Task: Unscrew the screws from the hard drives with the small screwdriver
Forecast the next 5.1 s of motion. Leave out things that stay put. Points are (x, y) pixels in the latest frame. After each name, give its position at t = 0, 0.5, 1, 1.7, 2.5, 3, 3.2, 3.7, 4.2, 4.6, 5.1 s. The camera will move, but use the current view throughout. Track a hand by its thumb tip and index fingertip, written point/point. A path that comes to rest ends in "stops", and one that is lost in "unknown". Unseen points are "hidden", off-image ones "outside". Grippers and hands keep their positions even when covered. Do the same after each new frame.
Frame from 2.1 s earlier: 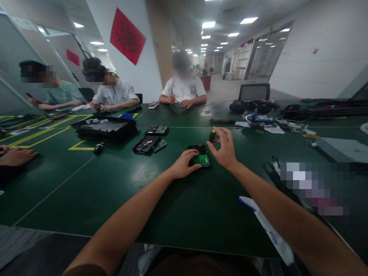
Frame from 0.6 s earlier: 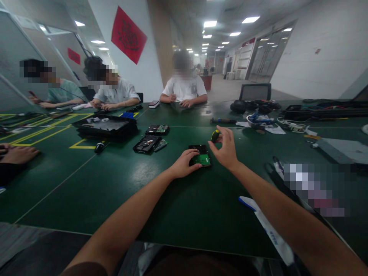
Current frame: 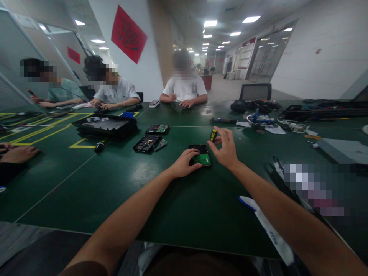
right hand: (211, 142)/(215, 127) (212, 135)/(215, 131) (215, 131)/(211, 133) (214, 131)/(213, 134) (215, 130)/(211, 133) (215, 132)/(212, 134) (213, 133)/(210, 134) (214, 133)/(210, 133) (215, 132)/(211, 133) (217, 130)/(212, 133) (219, 129)/(213, 132)

